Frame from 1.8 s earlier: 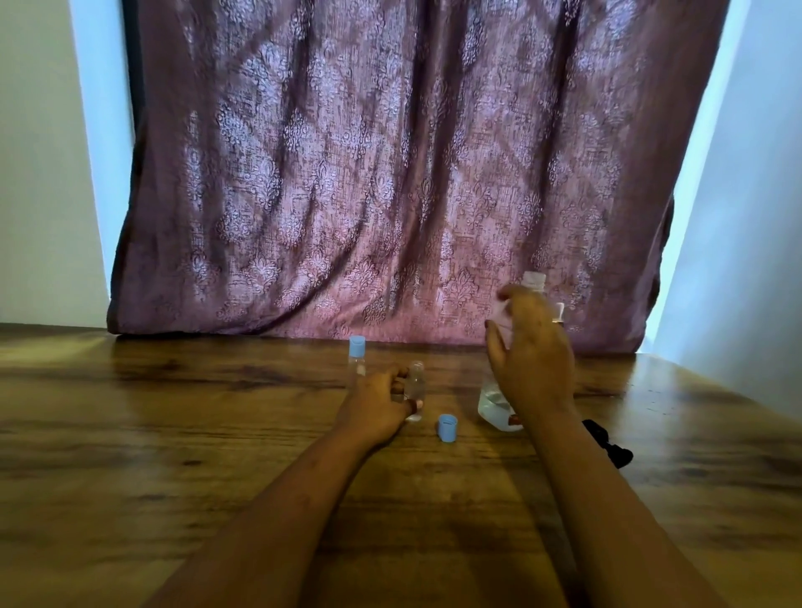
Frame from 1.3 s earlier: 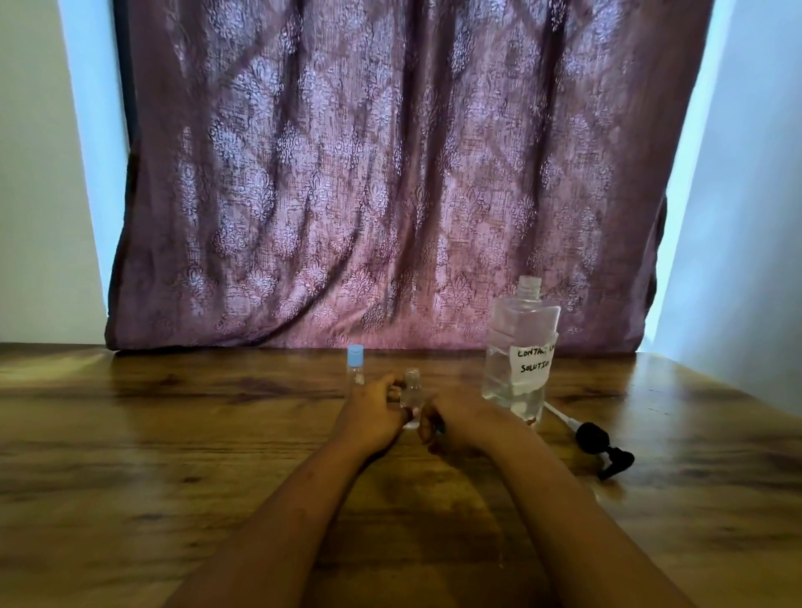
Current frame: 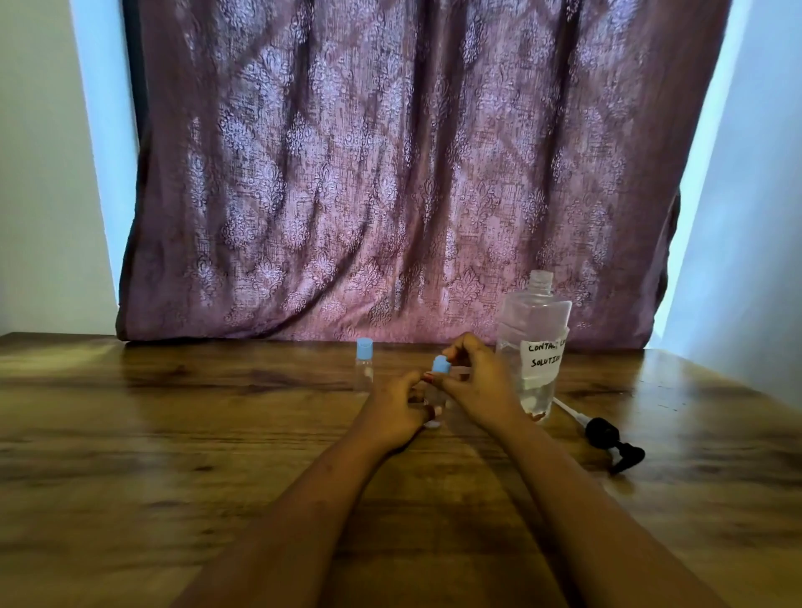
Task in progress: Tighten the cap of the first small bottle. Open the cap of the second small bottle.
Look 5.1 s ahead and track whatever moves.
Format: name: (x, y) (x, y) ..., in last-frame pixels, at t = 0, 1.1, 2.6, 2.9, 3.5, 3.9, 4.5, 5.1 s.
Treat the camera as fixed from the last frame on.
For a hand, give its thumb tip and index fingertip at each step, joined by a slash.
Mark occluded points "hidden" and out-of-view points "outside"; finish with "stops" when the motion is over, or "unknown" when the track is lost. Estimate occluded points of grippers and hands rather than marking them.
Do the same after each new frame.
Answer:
small clear bottle: (435, 401) (437, 404) (433, 401) (426, 396) (421, 366) stops
light blue cap: (441, 365) (439, 375) (439, 367) (432, 369) (427, 341) hidden hidden (428, 337)
small clear bottle: (363, 375) (363, 375) (363, 375) (363, 375) (360, 371) (364, 374) (406, 383) (423, 395)
light blue cap: (365, 349) (365, 349) (365, 349) (365, 349) (362, 348) (364, 349) (407, 349) (427, 364)
left hand: (440, 407)/(440, 376) (440, 413)/(444, 380) (436, 410)/(437, 395) (427, 398)/(427, 383) (351, 360)/(349, 331) (348, 369)/(345, 351) (413, 381)/(406, 363) (430, 403)/(434, 382)
right hand: (426, 372)/(445, 358) (429, 357)/(434, 336) (436, 379)/(433, 354) (412, 392)/(417, 376) (420, 356)/(432, 343) (412, 312)/(407, 286) (404, 358)/(400, 338) (417, 370)/(420, 356)

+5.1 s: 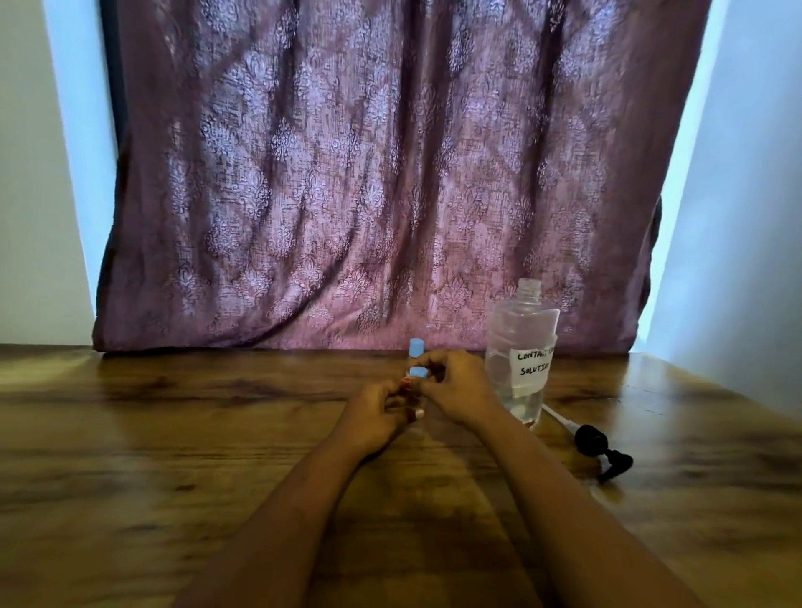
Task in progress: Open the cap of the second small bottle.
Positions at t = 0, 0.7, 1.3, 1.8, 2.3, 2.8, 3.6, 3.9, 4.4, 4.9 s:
light blue cap: (417, 372) (423, 371) (420, 370) (420, 370) (418, 369) (420, 371) (424, 349) (432, 337) (418, 347) (373, 373)
left hand: (421, 412)/(424, 391) (420, 414)/(426, 402) (421, 414)/(427, 400) (422, 412)/(425, 400) (422, 412)/(427, 396) (423, 411)/(426, 398) (422, 413)/(426, 395) (419, 410)/(408, 363) (403, 375)/(396, 344) (383, 374)/(376, 364)
right hand: (406, 379)/(410, 364) (401, 370)/(412, 351) (400, 373)/(416, 362) (403, 376)/(417, 369) (410, 377)/(406, 361) (410, 380)/(400, 359) (412, 356)/(410, 343) (432, 325)/(436, 327) (425, 334)/(419, 340) (415, 353)/(417, 344)

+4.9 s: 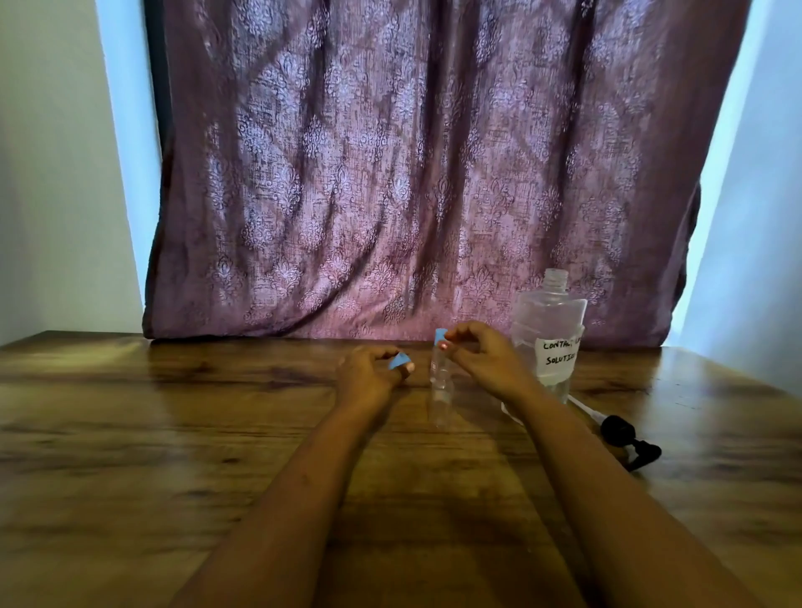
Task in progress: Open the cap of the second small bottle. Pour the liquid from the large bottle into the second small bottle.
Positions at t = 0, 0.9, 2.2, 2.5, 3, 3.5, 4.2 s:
small clear bottle: (440, 399) (440, 399) (434, 382) stops
large clear labeled bottle: (546, 346) (546, 346) (520, 361) (520, 361) (519, 360) (522, 356) (524, 355)
left hand: (409, 363)/(402, 353) (417, 407)/(415, 347) (441, 393)/(439, 366) (435, 390)/(439, 369) (438, 387)/(443, 365) stops
right hand: (440, 342)/(442, 334) (460, 342)/(457, 321) (479, 383)/(492, 315) (479, 383)/(488, 315) (485, 380)/(483, 316) (499, 378)/(480, 316) (502, 375)/(479, 314)

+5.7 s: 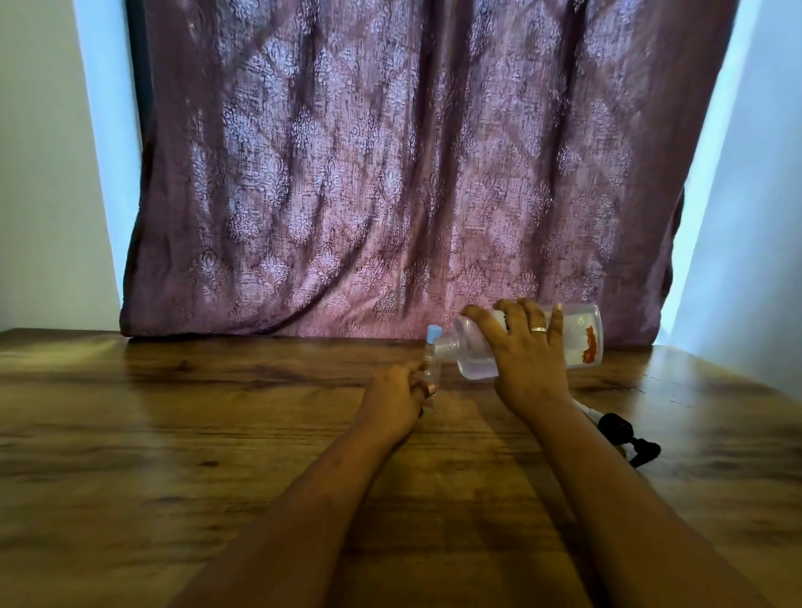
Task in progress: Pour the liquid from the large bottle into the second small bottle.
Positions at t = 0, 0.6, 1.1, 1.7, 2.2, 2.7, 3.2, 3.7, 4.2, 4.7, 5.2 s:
left hand: (431, 380)/(432, 357) (430, 381)/(431, 354) (430, 384)/(431, 356) (432, 383)/(431, 358) (434, 384)/(434, 374) (433, 386)/(434, 373) (433, 386)/(430, 370) (429, 400)/(430, 374) (435, 397)/(431, 372) stops

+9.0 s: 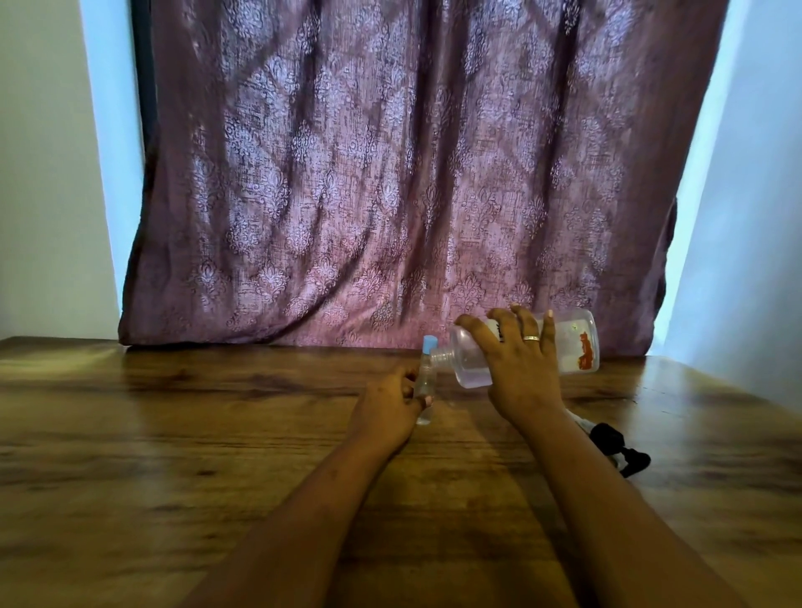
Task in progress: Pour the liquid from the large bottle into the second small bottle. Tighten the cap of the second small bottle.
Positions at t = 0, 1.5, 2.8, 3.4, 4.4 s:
small clear bottle: (425, 396) (424, 396) (421, 398) (421, 398) (406, 401)
light blue cap: hidden hidden (380, 405) (384, 373) (399, 355)
left hand: (433, 397)/(426, 381) (433, 394)/(426, 377) (373, 412)/(382, 378) (391, 376)/(385, 364) (402, 357)/(400, 347)
right hand: (495, 372)/(464, 315) (494, 376)/(464, 314) (484, 331)/(572, 293) (405, 411)/(419, 364) (391, 412)/(391, 386)

